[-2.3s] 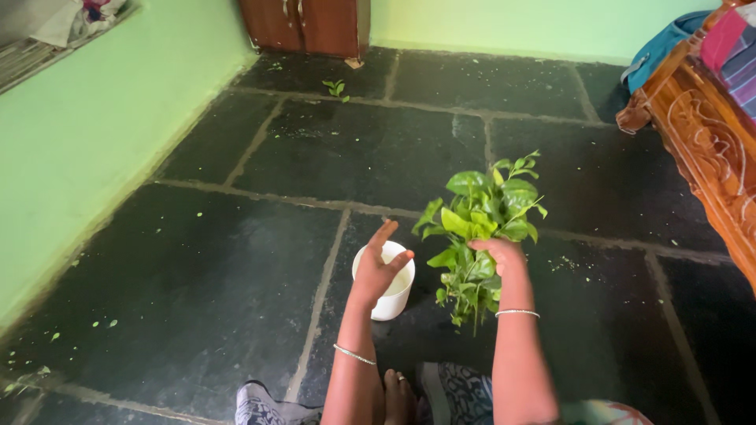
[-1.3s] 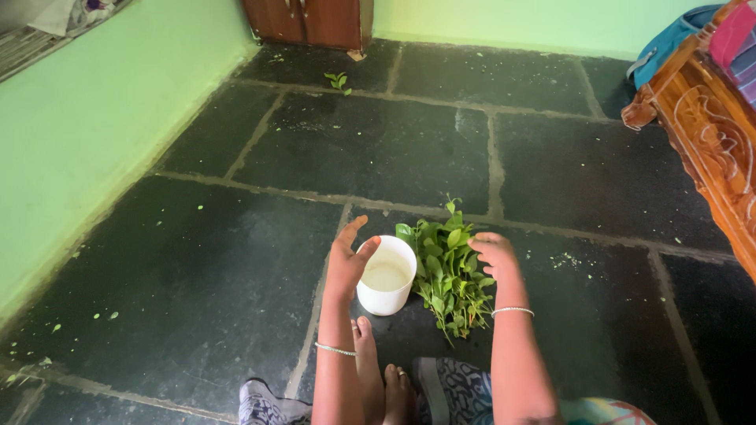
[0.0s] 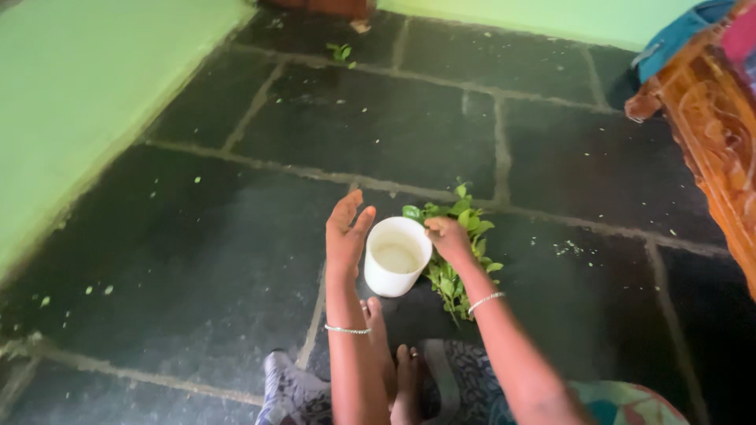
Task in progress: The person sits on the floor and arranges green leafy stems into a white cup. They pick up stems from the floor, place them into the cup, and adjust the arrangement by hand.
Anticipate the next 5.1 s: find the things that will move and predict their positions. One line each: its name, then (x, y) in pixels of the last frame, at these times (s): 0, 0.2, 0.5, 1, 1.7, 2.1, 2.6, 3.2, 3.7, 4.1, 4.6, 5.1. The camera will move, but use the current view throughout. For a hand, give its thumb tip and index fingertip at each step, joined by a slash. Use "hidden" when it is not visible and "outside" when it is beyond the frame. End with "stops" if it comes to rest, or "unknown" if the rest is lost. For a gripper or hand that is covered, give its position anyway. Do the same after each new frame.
left hand: (372, 211)/(358, 194) (337, 211)/(325, 195) (284, 224)/(279, 214) (277, 223)/(273, 215) (298, 217)/(299, 208) (344, 225)/(341, 202) (418, 226)/(412, 210) (440, 219)/(434, 201) (339, 404)/(343, 357) outside outside (447, 398)/(431, 390)
right hand: (427, 232)/(426, 222) (421, 218)/(420, 209) (426, 217)/(423, 221) (416, 198)/(413, 201) (430, 217)/(429, 183) (480, 203)/(483, 191) (469, 215)/(469, 210) (453, 302)/(455, 302) (475, 283)/(483, 289) (522, 271)/(524, 269) (523, 276)/(527, 275) (517, 303)/(526, 300)

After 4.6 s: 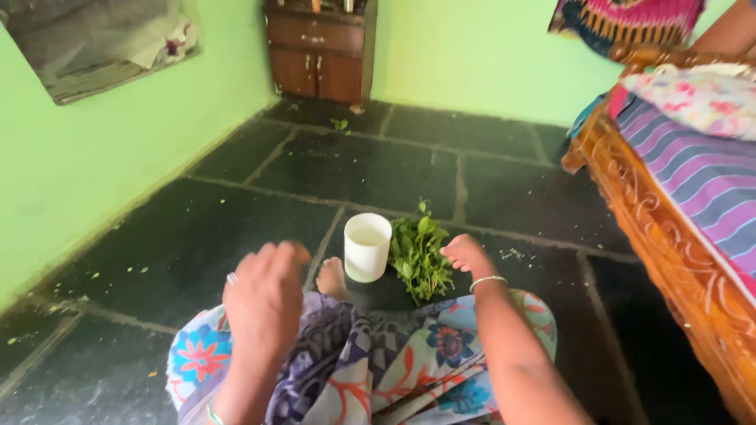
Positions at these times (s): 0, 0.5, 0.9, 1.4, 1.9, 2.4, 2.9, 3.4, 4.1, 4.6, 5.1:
stem with broad light green leaves: hidden hidden hidden hidden hidden hidden hidden hidden (434, 236) (401, 221) (365, 258)
left hand: (291, 268)/(301, 261) (382, 331)/(372, 330) (387, 348)/(376, 344) (394, 341)/(384, 336) (400, 330)/(391, 324) (398, 339)/(389, 333) (398, 340)/(388, 335) (397, 339)/(387, 334) (398, 325)/(393, 319) (394, 300)/(394, 296) (386, 267)/(385, 268)
right hand: (439, 251)/(444, 253) (429, 261)/(437, 261) (435, 289)/(446, 292) (436, 259)/(441, 264) (442, 269)/(442, 274) (418, 292)/(423, 281) (421, 287)/(423, 288) (418, 296)/(422, 294) (464, 265)/(464, 264) (435, 260)/(433, 261) (404, 284)/(403, 282)

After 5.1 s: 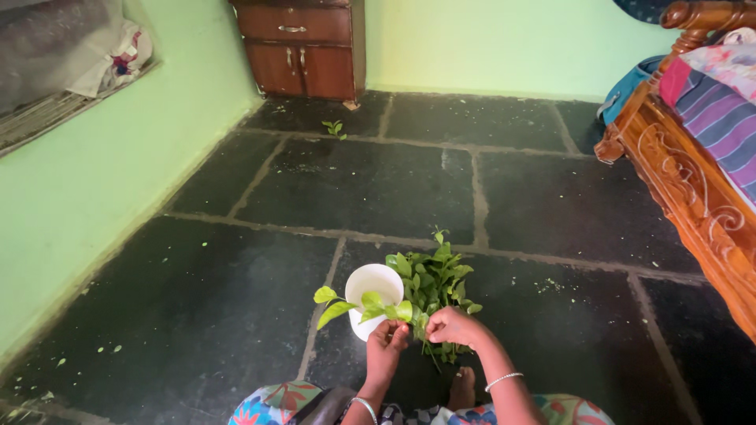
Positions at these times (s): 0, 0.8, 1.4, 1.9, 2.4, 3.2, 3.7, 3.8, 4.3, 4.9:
stem with broad light green leaves: (380, 309) (381, 313) (386, 310) (407, 300) (400, 308) (397, 310) stops
left hand: (406, 326)/(406, 325) (406, 333)/(404, 336) (410, 337)/(408, 335) (413, 345)/(412, 336) (403, 323)/(403, 318) (384, 312)/(388, 307) (376, 309)/(379, 304) (373, 308)/(376, 304) (365, 305)/(369, 305) (360, 304)/(362, 301)
right hand: (431, 340)/(429, 335) (415, 316)/(414, 318) (415, 313)/(416, 313) (408, 326)/(406, 316) (408, 334)/(405, 324) (410, 338)/(410, 328) (412, 339)/(409, 328) (413, 337)/(410, 328) (414, 331)/(412, 323) (416, 332)/(414, 324)

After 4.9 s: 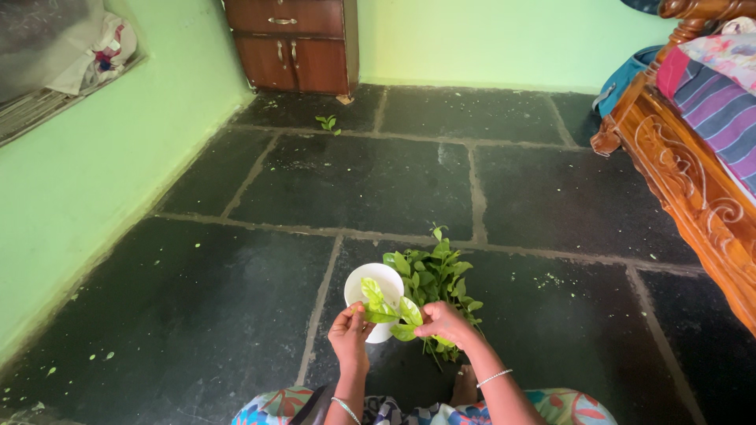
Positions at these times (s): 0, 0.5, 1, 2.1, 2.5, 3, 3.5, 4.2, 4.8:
stem with broad light green leaves: (396, 314) (396, 313) (397, 312) (401, 307) (409, 299) (416, 282) (426, 246) (409, 248) (395, 256)
right hand: (416, 333)/(414, 325) (417, 331)/(415, 325) (417, 326)/(417, 324) (420, 318)/(423, 322) (421, 313)/(418, 309) (423, 302)/(421, 299) (424, 262)/(421, 258) (405, 263)/(404, 262) (392, 276)/(394, 271)

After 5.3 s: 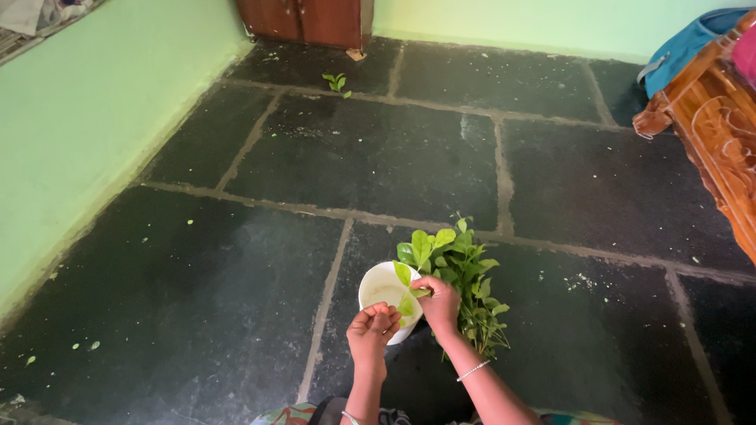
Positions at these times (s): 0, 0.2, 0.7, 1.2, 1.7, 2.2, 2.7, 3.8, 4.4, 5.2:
left hand: (383, 309)/(386, 306) (383, 309)/(386, 306) (382, 311)/(386, 307) (381, 310)/(384, 307) (379, 309)/(383, 306) (382, 310)/(385, 306) (383, 310)/(386, 307) (382, 314)/(385, 311) (433, 356)/(424, 344) (429, 347)/(426, 343)
right hand: (418, 292)/(416, 283) (420, 293)/(416, 284) (415, 293)/(414, 282) (424, 284)/(427, 274) (509, 264)/(513, 260) (503, 271)/(504, 268) (450, 290)/(451, 284) (479, 287)/(475, 278) (475, 317)/(467, 300) (467, 310)/(462, 294)

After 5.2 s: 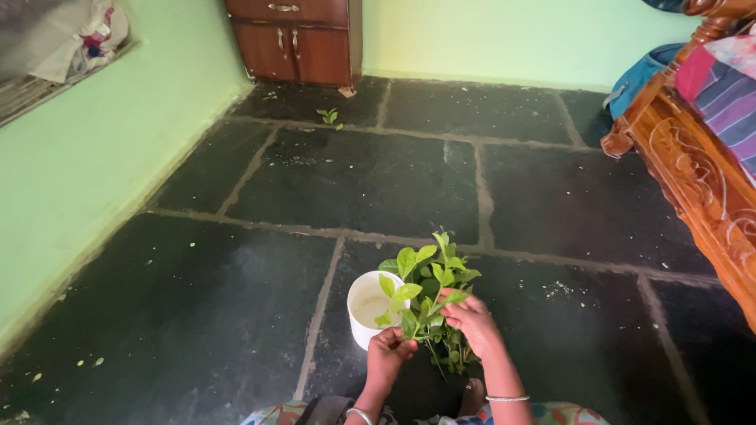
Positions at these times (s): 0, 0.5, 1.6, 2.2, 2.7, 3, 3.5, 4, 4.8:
stem with narrow green leaves: (436, 299) (438, 297) (435, 296) (427, 296) (428, 296) (419, 296) (428, 306) (434, 305) (447, 311)
left hand: (414, 341)/(411, 337) (408, 331)/(411, 336) (392, 322)/(396, 323) (406, 328)/(407, 326) (409, 331)/(407, 323) (416, 340)/(411, 331) (416, 344)/(412, 334) (416, 348)/(414, 339) (417, 357)/(417, 347)
right hand: (447, 304)/(443, 292) (429, 319)/(423, 308) (426, 313)/(422, 309) (417, 321)/(417, 311) (420, 320)/(419, 315) (420, 315)/(414, 313) (436, 303)/(434, 306) (445, 294)/(443, 300) (458, 292)/(456, 292)

